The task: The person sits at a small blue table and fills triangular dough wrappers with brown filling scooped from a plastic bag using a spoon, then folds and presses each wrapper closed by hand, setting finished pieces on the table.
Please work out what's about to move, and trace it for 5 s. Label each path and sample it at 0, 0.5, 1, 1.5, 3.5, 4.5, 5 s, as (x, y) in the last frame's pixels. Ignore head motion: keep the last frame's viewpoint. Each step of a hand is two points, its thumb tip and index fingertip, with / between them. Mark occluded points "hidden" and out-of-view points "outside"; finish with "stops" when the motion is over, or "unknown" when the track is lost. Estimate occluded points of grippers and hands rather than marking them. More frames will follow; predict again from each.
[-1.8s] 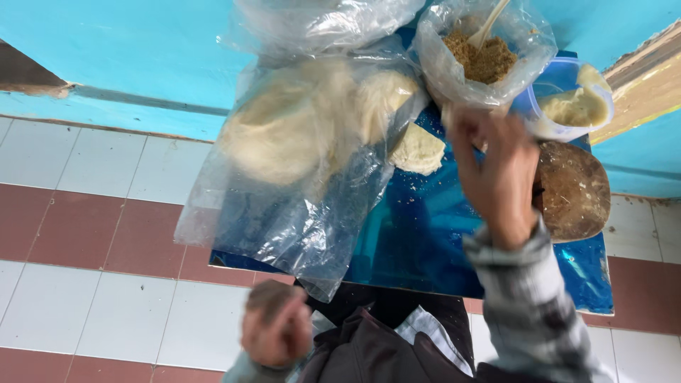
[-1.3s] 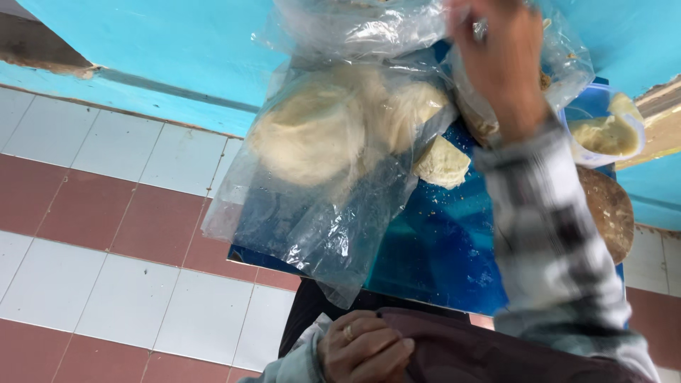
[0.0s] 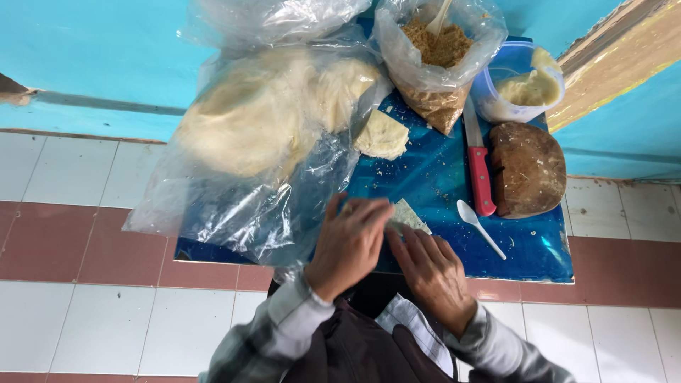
cream plastic filling spoon: (438, 19) (438, 19) (438, 19) (438, 19) hidden (438, 56) (463, 44)
left hand: (381, 225)/(390, 209) (381, 256)/(390, 241) stops
right hand: (410, 256)/(397, 230) (489, 117)/(510, 105) (529, 119)/(540, 103) (434, 226)/(404, 206) unknown

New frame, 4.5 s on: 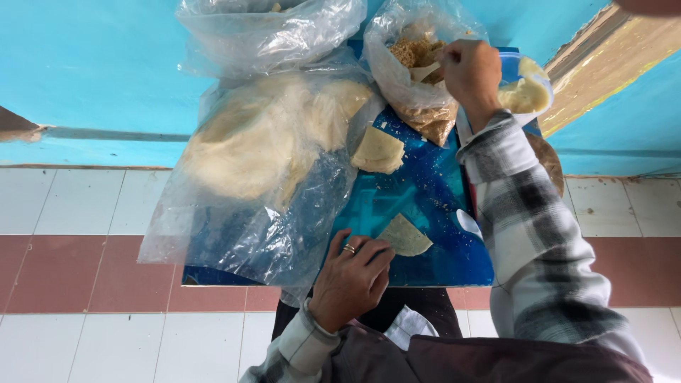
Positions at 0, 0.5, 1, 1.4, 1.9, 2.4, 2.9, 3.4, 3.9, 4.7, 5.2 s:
cream plastic filling spoon: (428, 71) (451, 58) (443, 160) (423, 236) (422, 241) (424, 70) (419, 67) stops
left hand: (386, 268)/(392, 256) (386, 266)/(392, 256) (386, 263)/(392, 252) (386, 261)/(390, 253) (386, 262)/(390, 254) (381, 245)/(372, 239) (383, 242)/(378, 241) (393, 241)/(390, 228) (395, 253)/(401, 230) (397, 250)/(398, 244) (396, 226)/(390, 222)
right hand: (451, 53)/(446, 52) (484, 48)/(478, 49) (489, 151)/(480, 152) (460, 242)/(456, 238) (458, 249)/(452, 246) (455, 73)/(431, 52) (420, 250)/(429, 243) (421, 243)/(427, 233) (408, 257)/(409, 238) (411, 249)/(408, 236) (406, 242)/(407, 233)

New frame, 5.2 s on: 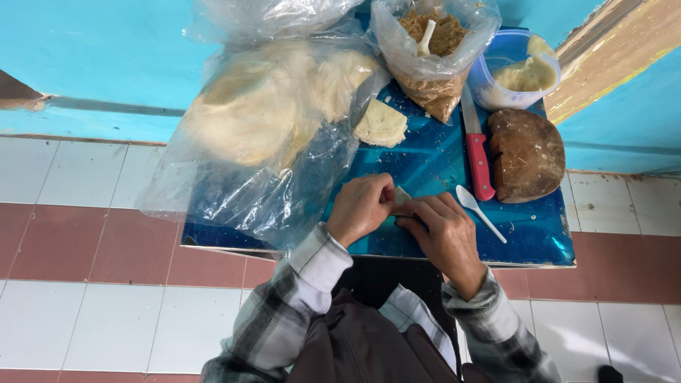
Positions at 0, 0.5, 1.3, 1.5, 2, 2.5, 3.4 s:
triangular dough wrapper: (402, 202) (400, 199) (398, 193) (403, 194) (400, 186) (412, 47) hidden
left hand: (394, 202)/(389, 197) (394, 204)/(391, 200) (395, 191)/(392, 191) (394, 199)/(395, 195) (394, 189)/(395, 183) (378, 174)/(374, 158) (369, 173)/(371, 167)
right hand: (404, 217)/(405, 207) (404, 203)/(407, 197) (405, 203)/(408, 197) (408, 193)/(408, 189) (405, 199)/(405, 172) (414, 57)/(416, 53) (386, 132)/(385, 119)

